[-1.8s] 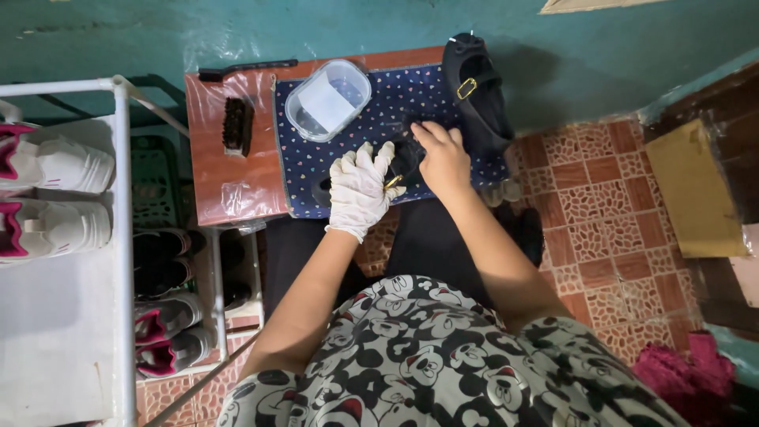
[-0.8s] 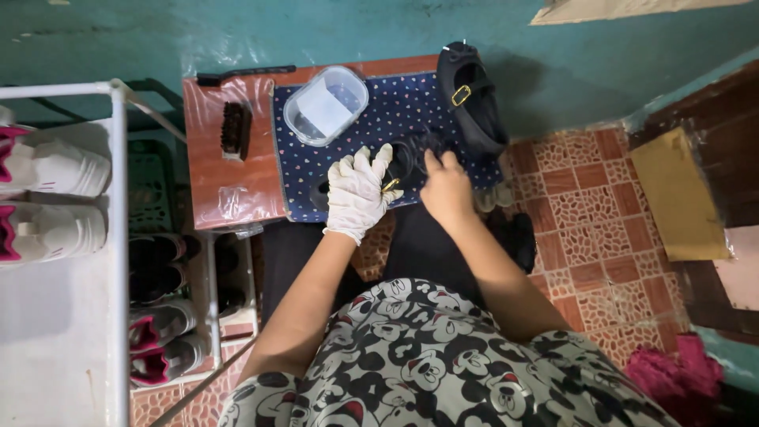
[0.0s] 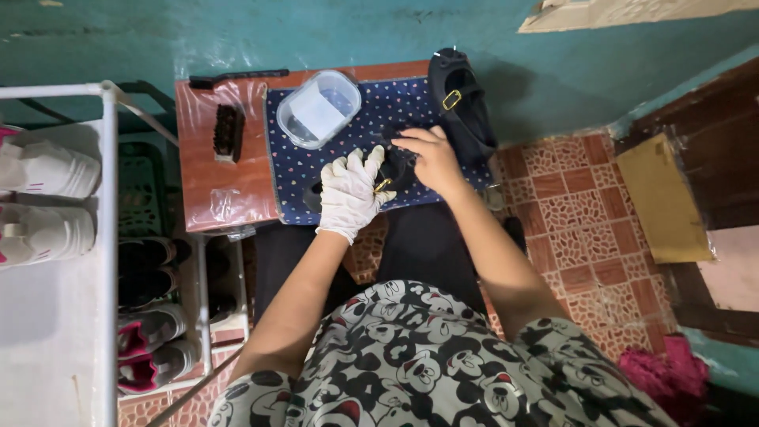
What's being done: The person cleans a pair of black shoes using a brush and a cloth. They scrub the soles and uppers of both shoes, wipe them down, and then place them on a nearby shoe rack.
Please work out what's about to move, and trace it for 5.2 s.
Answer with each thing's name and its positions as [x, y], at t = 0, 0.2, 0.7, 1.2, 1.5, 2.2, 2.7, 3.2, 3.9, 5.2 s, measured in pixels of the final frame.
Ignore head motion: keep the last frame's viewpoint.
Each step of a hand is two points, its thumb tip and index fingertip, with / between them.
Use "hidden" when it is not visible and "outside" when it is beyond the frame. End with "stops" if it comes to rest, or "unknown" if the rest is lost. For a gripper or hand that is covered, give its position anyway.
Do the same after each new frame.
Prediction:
dark floral cloth: [400, 141] [405, 133] [396, 146] [398, 141] [417, 138] [409, 144] [409, 155] [402, 137] [414, 139] [424, 117]
left hand: [392, 195]/[378, 150] [392, 197]/[379, 149] [392, 197]/[379, 149] [390, 197]/[376, 152] [392, 196]/[378, 150] [390, 198]/[378, 151] [391, 199]/[378, 151] [392, 197]/[378, 150] [392, 197]/[377, 149] [344, 219]/[308, 149]
right hand: [417, 151]/[395, 143] [427, 137]/[402, 122] [418, 149]/[393, 138] [419, 165]/[396, 151] [446, 150]/[420, 129] [429, 168]/[406, 151] [430, 188]/[408, 173] [414, 160]/[394, 140] [431, 169]/[415, 146] [437, 137]/[429, 113]

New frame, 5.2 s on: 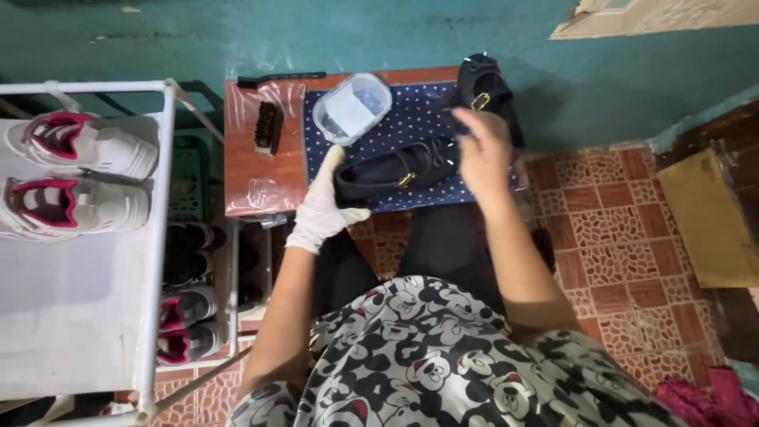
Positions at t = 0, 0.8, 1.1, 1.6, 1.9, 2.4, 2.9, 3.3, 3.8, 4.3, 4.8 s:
black shoe with gold buckle: [396, 170] [395, 168] [412, 166] [400, 163] [402, 159] [401, 172] [398, 164] [391, 161] [396, 160] [395, 163] [398, 156]
dark floral cloth: [451, 116] [420, 137] [350, 178] [373, 153] [336, 190] [484, 101] [451, 113] [419, 151] [433, 131] [415, 130] [378, 176]
left hand: [370, 210]/[339, 143] [372, 203]/[345, 155] [366, 178]/[348, 166] [382, 207]/[321, 145] [382, 205]/[322, 145] [354, 175]/[334, 141] [374, 193]/[349, 150] [375, 202]/[353, 172] stops
right hand: [463, 136]/[456, 112] [458, 110]/[435, 135] [354, 174]/[352, 168] [390, 140]/[382, 148] [332, 170]/[353, 188] [482, 111]/[482, 112] [458, 122]/[462, 115] [426, 144]/[422, 135] [439, 137]/[433, 122] [419, 146]/[410, 138] [391, 177]/[379, 177]

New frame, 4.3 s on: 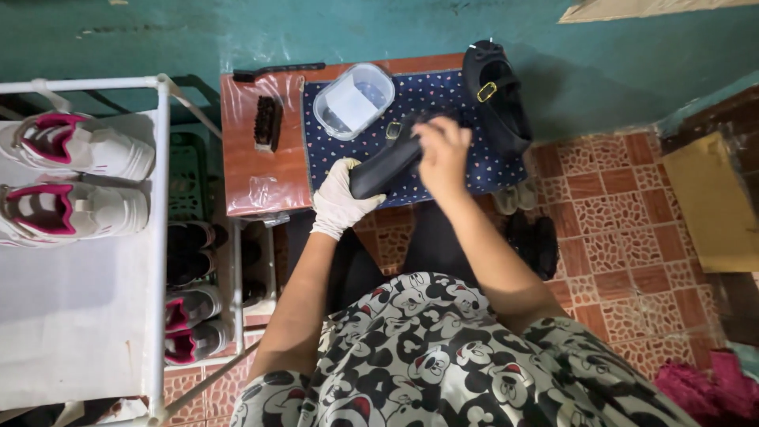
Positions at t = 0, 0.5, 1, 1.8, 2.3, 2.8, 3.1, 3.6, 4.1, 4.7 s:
black shoe with gold buckle: [401, 157] [403, 149] [398, 152] [412, 149] [416, 150] [417, 151] [417, 150] [413, 153] [418, 148] [408, 149]
dark floral cloth: [421, 122] [383, 171] [393, 142] [448, 113] [456, 139] [461, 144] [468, 146] [445, 159] [478, 147] [433, 132]
left hand: [380, 198]/[361, 170] [383, 197]/[362, 167] [384, 175]/[371, 158] [372, 154]/[370, 155] stops
right hand: [425, 138]/[415, 130] [396, 172]/[384, 172] [403, 149]/[391, 149] [446, 137]/[456, 96] [480, 136]/[479, 117] [483, 144]/[502, 111] [489, 142]/[467, 137] [475, 153]/[453, 142] [509, 140]/[484, 127] [425, 156]/[426, 136]

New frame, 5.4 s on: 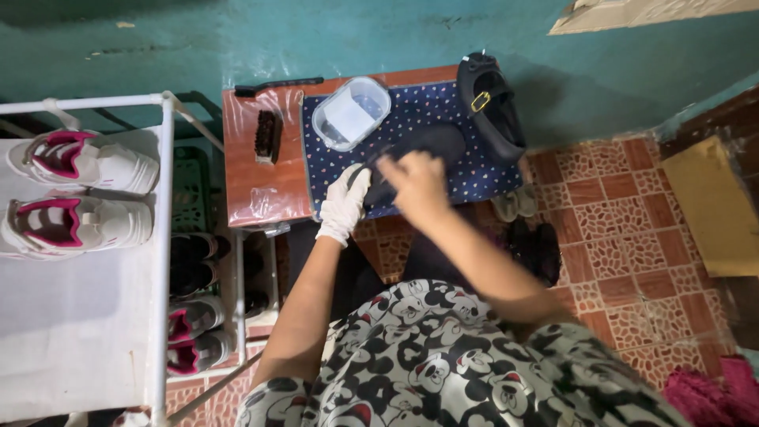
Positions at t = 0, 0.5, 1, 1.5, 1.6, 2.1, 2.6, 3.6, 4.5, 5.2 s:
dark floral cloth: [382, 160] [422, 142] [459, 138] [458, 141] [422, 156] [407, 147] [427, 133] [439, 130] [422, 155] [456, 139]
left hand: [372, 171]/[366, 168] [374, 169]/[368, 166] [370, 168]/[364, 167] [372, 166]/[364, 164] [373, 166]/[364, 164] [380, 173]/[371, 165] [394, 204]/[373, 155] [398, 206]/[371, 162] [398, 197]/[375, 159] [392, 213]/[376, 161]
right hand: [401, 184]/[387, 168] [433, 158]/[423, 142] [468, 146]/[460, 131] [458, 159]/[453, 139] [430, 174]/[418, 156] [413, 157]/[408, 148] [440, 149]/[425, 134] [444, 147]/[433, 132] [433, 173]/[417, 157] [463, 152]/[455, 133]

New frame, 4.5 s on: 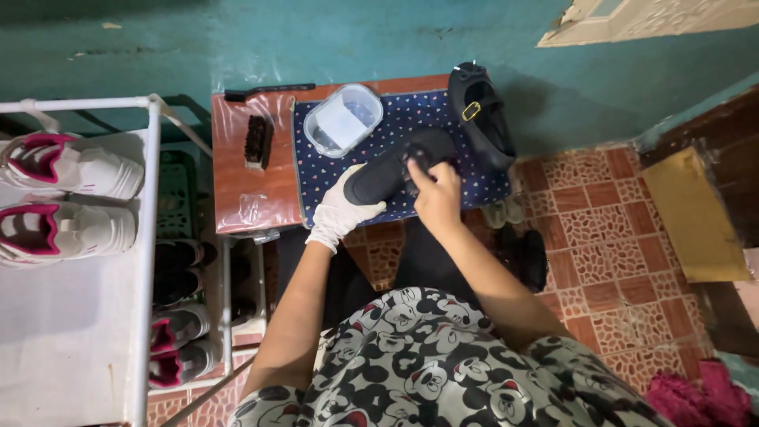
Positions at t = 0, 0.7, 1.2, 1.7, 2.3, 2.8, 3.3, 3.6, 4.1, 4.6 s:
dark floral cloth: [413, 163] [446, 147] [412, 158] [439, 151] [407, 193] [358, 195] [355, 198] [435, 140] [443, 157] [458, 176]
left hand: [389, 204]/[366, 166] [383, 221]/[367, 168] [379, 233]/[372, 174] [379, 231]/[368, 173] [379, 218]/[364, 167] [379, 221]/[366, 170] [380, 210]/[365, 170] [370, 205]/[357, 172] [362, 211]/[354, 163] [368, 222]/[378, 180]
right hand: [423, 180]/[408, 165] [452, 159]/[445, 141] [423, 172]/[407, 158] [445, 166]/[438, 146] [408, 205]/[400, 190] [367, 215]/[353, 200] [355, 208]/[367, 204] [439, 154]/[432, 135] [450, 169]/[442, 150] [459, 178]/[458, 164]

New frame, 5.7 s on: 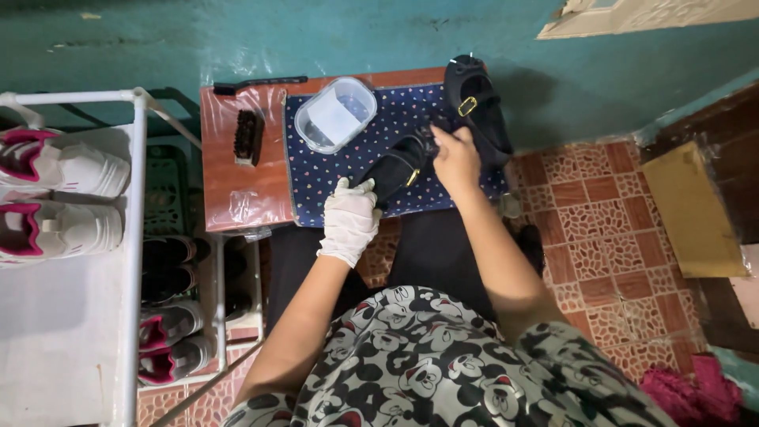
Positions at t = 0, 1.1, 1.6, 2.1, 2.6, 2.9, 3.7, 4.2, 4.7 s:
dark floral cloth: [432, 130] [417, 158] [386, 159] [383, 148] [384, 140] [347, 203] [386, 173] [381, 164] [393, 187]
left hand: [376, 212]/[374, 198] [378, 212]/[375, 196] [383, 202]/[379, 185] [384, 200]/[379, 184] [385, 223]/[351, 165] [331, 181]/[348, 170] [384, 206]/[361, 169] [384, 202]/[360, 172] [386, 211]/[364, 177]
right hand: [439, 143]/[432, 129] [425, 173]/[413, 157] [399, 173]/[383, 169] [395, 160]/[381, 151] [393, 160]/[386, 143] [356, 216]/[345, 206] [390, 187]/[384, 174] [383, 164]/[381, 153] [401, 180]/[390, 170]

